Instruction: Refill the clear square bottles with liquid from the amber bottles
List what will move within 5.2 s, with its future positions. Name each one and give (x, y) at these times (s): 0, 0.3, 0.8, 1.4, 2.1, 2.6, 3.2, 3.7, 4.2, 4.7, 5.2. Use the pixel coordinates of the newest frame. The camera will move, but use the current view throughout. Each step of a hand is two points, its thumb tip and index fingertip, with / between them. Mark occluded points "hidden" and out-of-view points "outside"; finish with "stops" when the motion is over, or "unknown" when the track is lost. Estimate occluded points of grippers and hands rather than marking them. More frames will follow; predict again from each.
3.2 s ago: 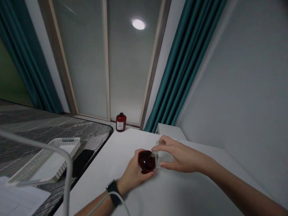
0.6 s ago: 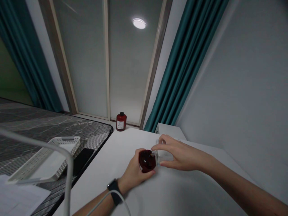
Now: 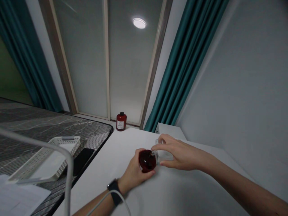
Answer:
clear square glass bottle: (165, 154) (165, 154) (165, 153) (164, 152) (164, 151) (164, 150) (163, 149) (163, 149) (162, 149) stops
right hand: (161, 164)/(151, 152) (161, 164)/(151, 152) (161, 163)/(151, 152) (161, 163)/(151, 154) (161, 162)/(149, 153) (162, 162)/(150, 153) (162, 163)/(148, 147) (162, 163)/(153, 147) (162, 161)/(152, 148) (162, 160)/(152, 147) (163, 158)/(152, 146)

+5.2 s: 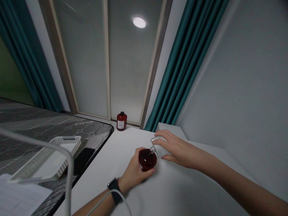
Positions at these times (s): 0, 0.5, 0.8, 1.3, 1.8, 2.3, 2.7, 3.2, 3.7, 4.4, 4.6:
clear square glass bottle: (161, 147) (160, 147) (160, 147) (159, 147) (159, 147) (158, 147) (158, 147) (157, 147) stops
right hand: (164, 157)/(153, 146) (163, 157)/(151, 145) (163, 157)/(151, 145) (163, 158)/(151, 145) (163, 158)/(151, 146) (162, 157)/(150, 144) (162, 155)/(149, 145) (160, 149)/(148, 145) (159, 148)/(149, 145) (157, 147)/(148, 145) (156, 148)/(147, 145)

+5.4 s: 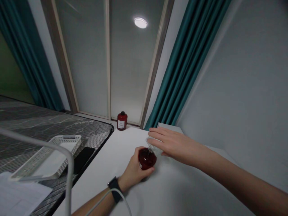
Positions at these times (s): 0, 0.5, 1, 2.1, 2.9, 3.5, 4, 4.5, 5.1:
open amber bottle: (147, 160) (147, 160) (147, 160) (147, 161) (159, 161) (160, 162) (160, 162) (160, 162) (158, 156)
clear square glass bottle: (156, 145) (156, 145) (160, 145) (171, 155) (177, 150) (168, 138) (158, 130) stops
left hand: (152, 168)/(146, 149) (152, 168)/(146, 149) (153, 169)/(147, 150) (151, 168)/(146, 149) (164, 170)/(158, 150) (161, 133)/(160, 126) (155, 129)/(155, 125) (155, 127)/(155, 124) (154, 126)/(154, 122)
right hand: (158, 147)/(149, 143) (161, 155)/(149, 144) (163, 158)/(151, 142) (169, 159)/(174, 147) (177, 154)/(185, 144) (165, 143)/(171, 130) (172, 138)/(170, 133) (170, 163)/(158, 149) (156, 156)/(161, 148)

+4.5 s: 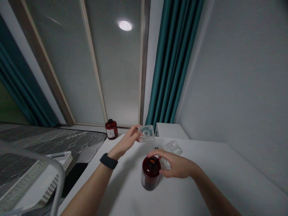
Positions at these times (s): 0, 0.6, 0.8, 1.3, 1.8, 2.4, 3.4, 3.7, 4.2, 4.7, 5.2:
open amber bottle: (151, 173) (148, 166) stops
clear square glass bottle: (146, 133) (146, 133) (147, 134) (150, 137) (150, 137) (152, 139) stops
left hand: (142, 133)/(144, 128) (142, 132)/(142, 126) (142, 133)/(142, 127) (146, 141)/(146, 128) (145, 146)/(149, 128) (145, 148)/(150, 129) (145, 148)/(151, 130) (143, 149)/(151, 132) (144, 149)/(152, 133) (144, 149)/(153, 134) (147, 149)/(151, 128)
right hand: (162, 173)/(147, 158) (147, 165)/(152, 155) (147, 164)/(154, 155) (158, 141)/(158, 133) (156, 145)/(158, 129) (159, 147)/(157, 129) (160, 149)/(158, 131) (161, 149)/(159, 132) (160, 149)/(159, 134) stops

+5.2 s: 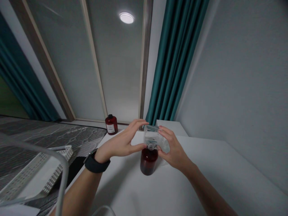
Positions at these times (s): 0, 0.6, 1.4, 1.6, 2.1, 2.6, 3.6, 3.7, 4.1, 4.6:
left hand: (146, 145)/(150, 124) (147, 135)/(149, 127) (148, 138)/(149, 128) (148, 139)/(148, 128) (147, 141)/(148, 129) (147, 142)/(148, 130) (148, 142)/(150, 129) (148, 142)/(150, 129) (148, 139)/(149, 125) (148, 143)/(149, 125)

